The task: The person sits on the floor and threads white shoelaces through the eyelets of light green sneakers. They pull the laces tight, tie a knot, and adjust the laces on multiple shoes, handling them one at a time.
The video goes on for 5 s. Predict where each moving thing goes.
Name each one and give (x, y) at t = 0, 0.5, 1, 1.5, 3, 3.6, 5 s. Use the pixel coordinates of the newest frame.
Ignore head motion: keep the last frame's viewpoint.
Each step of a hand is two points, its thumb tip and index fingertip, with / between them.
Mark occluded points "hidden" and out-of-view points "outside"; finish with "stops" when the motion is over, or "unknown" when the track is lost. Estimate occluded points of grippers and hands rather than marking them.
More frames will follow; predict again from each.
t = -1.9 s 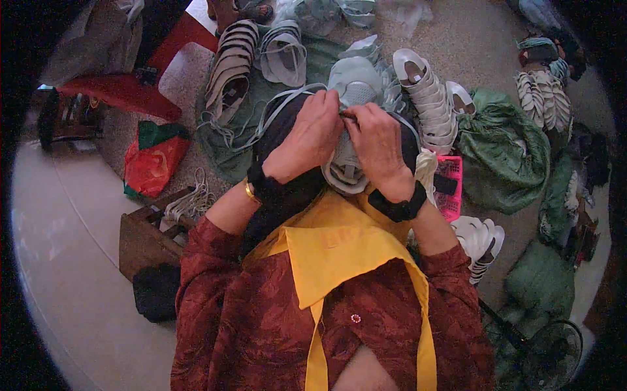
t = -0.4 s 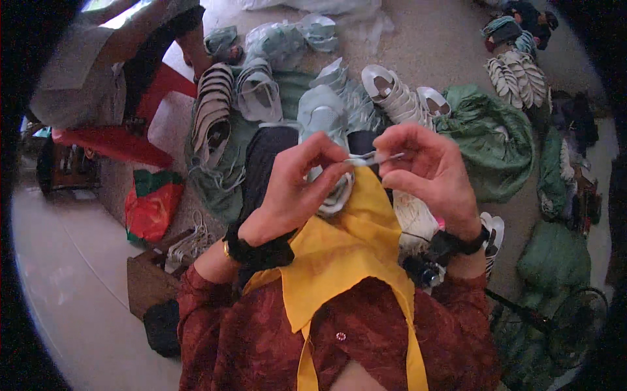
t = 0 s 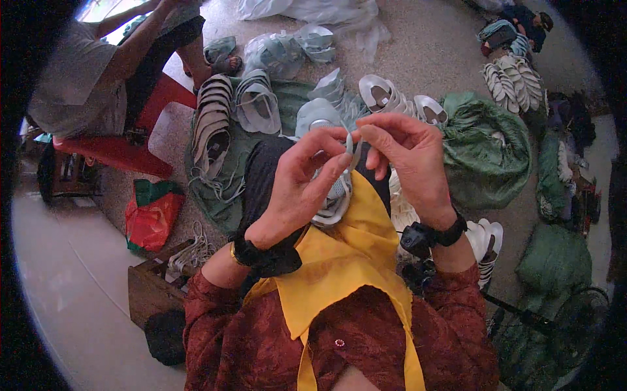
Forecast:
light green sneaker: (323, 156) (323, 156) (323, 156) (317, 167) (327, 174) (333, 169) (320, 163)
pale flat shoelace: (350, 145) (353, 139) (335, 159) (321, 147) (339, 153) (317, 148) (312, 156)
left hand: (348, 156)/(345, 155) (349, 155)/(348, 150) (322, 174)/(315, 166) (308, 162)/(300, 160) (321, 150)/(313, 146) (311, 153)/(306, 147) (179, 222)/(184, 228)
right hand: (366, 128)/(360, 123) (357, 141)/(351, 132) (358, 157)/(359, 165) (382, 71)/(376, 91) (572, 201)/(567, 201) (515, 225)/(511, 226) (358, 157)/(358, 147)

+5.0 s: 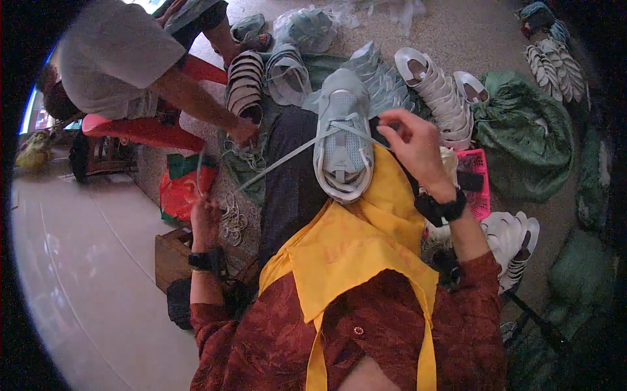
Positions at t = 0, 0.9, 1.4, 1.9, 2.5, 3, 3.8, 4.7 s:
left hand: (206, 192)/(210, 198) (336, 119)/(331, 115) (333, 122)/(328, 121) (329, 127)/(321, 124) (298, 141)/(290, 140) (248, 147)/(243, 143) (152, 187)/(149, 187) (116, 158)/(112, 154)
right hand: (384, 130)/(385, 118) (365, 120)/(365, 114) (369, 129)/(372, 122) (370, 138)/(372, 130) (401, 137)/(400, 133) (480, 156)/(476, 149) (528, 192)/(526, 188) (517, 148)/(514, 151)

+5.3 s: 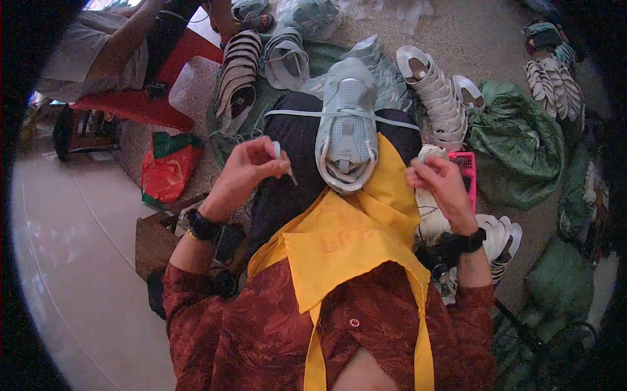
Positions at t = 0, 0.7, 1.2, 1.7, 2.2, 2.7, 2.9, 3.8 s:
left hand: (285, 161)/(278, 161) (313, 124)/(307, 124) (317, 119)/(305, 118) (325, 111)/(315, 112) (326, 112)/(316, 113) (329, 112)/(312, 108) (328, 112)/(319, 110) (328, 127)/(329, 114)
right hand: (416, 164)/(414, 165) (380, 112)/(377, 110) (376, 115)/(377, 111) (373, 118)/(377, 117) (373, 118)/(376, 117) (372, 117)/(377, 113) (373, 118)/(379, 115) (369, 123)/(370, 115)

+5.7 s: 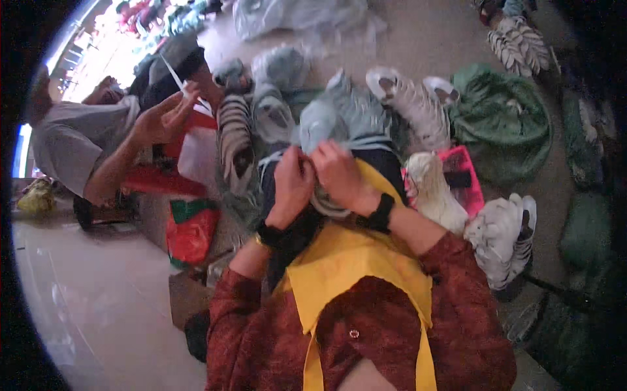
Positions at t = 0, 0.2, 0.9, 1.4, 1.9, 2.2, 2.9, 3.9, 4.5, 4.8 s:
pale flat shoelace: (310, 154) (311, 156) (321, 146) (328, 153) (328, 154) (327, 153) (325, 155) (332, 156) (329, 155) (325, 157)
left hand: (307, 160)/(302, 157) (306, 157)/(301, 155) (333, 157)/(326, 153) (252, 171)/(254, 175) (229, 202)/(227, 207) (297, 152)/(290, 156) (297, 164)/(286, 168) (317, 168)/(309, 166) (316, 174)/(307, 177) (289, 181)/(280, 185)
right hand: (318, 164)/(316, 159) (322, 162)/(319, 157) (302, 118)/(293, 131) (438, 119)/(433, 127) (439, 163)/(437, 161) (360, 153)/(360, 148) (358, 159)/(360, 161) (398, 167)/(394, 160) (348, 156)/(346, 143) (353, 161)/(352, 153)

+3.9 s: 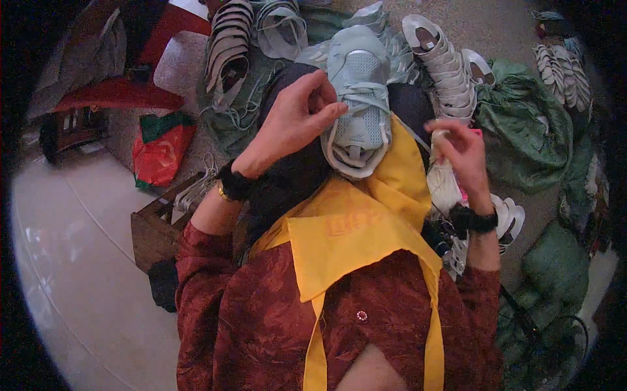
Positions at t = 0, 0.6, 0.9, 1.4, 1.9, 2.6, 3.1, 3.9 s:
left hand: (336, 105)/(326, 99) (335, 112)/(321, 113) (299, 114)/(285, 117) (306, 113)/(295, 109) (311, 110)/(301, 106) (297, 96)/(294, 89) (223, 109)/(219, 103) (126, 142)/(124, 140)
right hand: (430, 136)/(428, 126) (381, 103)/(383, 87) (384, 111)/(386, 101) (370, 102)/(377, 98) (373, 90)/(375, 86) (396, 110)/(392, 106) (475, 144)/(476, 139) (510, 168)/(509, 165)

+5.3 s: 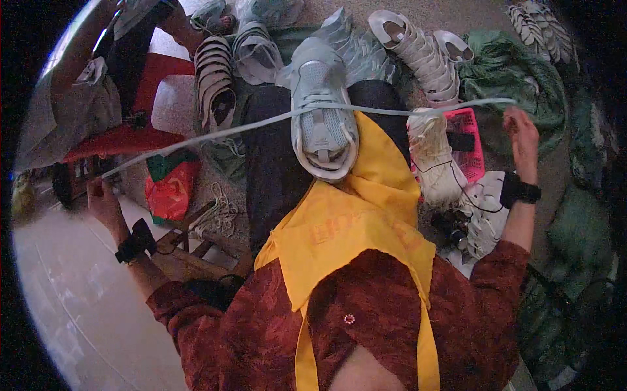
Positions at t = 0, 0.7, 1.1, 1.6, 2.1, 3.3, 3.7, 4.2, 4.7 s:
pale flat shoelace: (321, 104) (316, 104) (317, 104) (318, 103) (320, 103) (315, 102) (313, 102) (295, 108) (295, 114)
left hand: (112, 180)/(111, 178) (282, 141)/(276, 142) (286, 123)/(281, 126) (289, 115)/(283, 119) (295, 115)/(288, 115) (301, 133)/(295, 117) (295, 134)/(295, 115) (294, 128)/(294, 115) (293, 128)/(288, 114)
right hand: (505, 112)/(502, 113) (356, 107)/(347, 103) (350, 102)/(346, 96) (349, 107)/(353, 99) (351, 106)/(355, 101) (351, 118)/(349, 110) (342, 113)/(341, 109) (308, 118)/(309, 109) (312, 114)/(318, 112)

